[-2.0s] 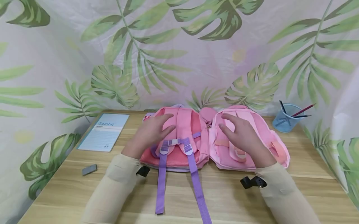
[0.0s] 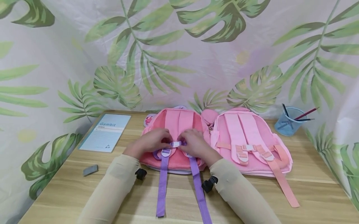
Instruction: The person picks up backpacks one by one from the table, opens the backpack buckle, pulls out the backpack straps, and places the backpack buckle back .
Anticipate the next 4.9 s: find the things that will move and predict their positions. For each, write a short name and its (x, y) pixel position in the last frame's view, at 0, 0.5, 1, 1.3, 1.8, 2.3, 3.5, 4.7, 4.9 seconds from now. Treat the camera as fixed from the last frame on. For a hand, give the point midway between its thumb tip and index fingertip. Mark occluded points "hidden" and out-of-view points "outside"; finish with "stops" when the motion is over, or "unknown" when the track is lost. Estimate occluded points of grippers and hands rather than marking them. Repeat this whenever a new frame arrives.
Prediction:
left hand: (166, 145) (166, 145) (166, 144) (166, 144) (166, 143) (166, 143) (165, 141) (162, 134) (162, 134)
right hand: (172, 144) (172, 143) (173, 143) (173, 143) (174, 137) (178, 137) (176, 140) (169, 137) (169, 136)

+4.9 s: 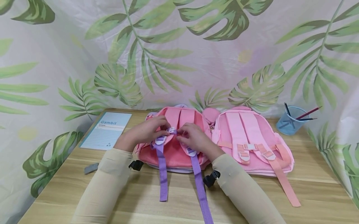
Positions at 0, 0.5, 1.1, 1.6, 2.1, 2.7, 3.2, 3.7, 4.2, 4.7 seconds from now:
right hand: (171, 135) (171, 132) (173, 128) (170, 128) (167, 129) (171, 130) (169, 129) stops

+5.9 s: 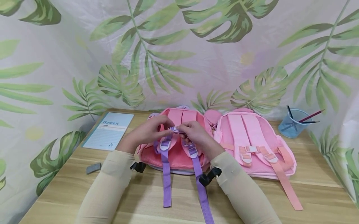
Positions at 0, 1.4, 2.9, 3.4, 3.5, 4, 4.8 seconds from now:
left hand: (167, 131) (167, 130) (167, 131) (166, 136) (166, 137) (166, 138) (168, 141)

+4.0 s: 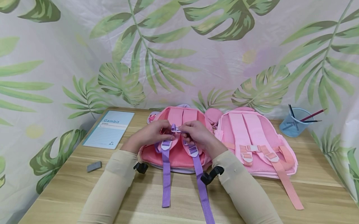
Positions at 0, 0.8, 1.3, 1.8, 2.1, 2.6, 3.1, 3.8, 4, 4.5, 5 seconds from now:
left hand: (167, 137) (168, 140) (168, 128) (169, 129) (169, 129) (169, 130) (168, 129) (169, 130) (169, 130) (170, 131) (169, 138)

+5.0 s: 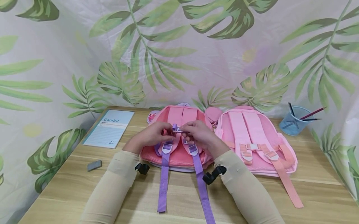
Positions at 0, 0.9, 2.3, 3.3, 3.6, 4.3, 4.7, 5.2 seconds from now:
left hand: (168, 137) (169, 141) (172, 127) (171, 127) (171, 127) (171, 129) stops

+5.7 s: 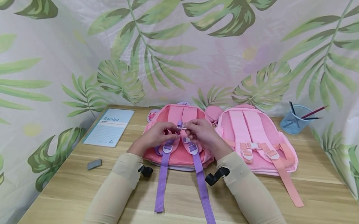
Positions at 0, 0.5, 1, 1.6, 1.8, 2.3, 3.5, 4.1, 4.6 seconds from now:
right hand: (178, 126) (181, 124) (185, 123) (187, 123) (190, 124) (201, 132) (207, 145) (210, 140) (221, 136)

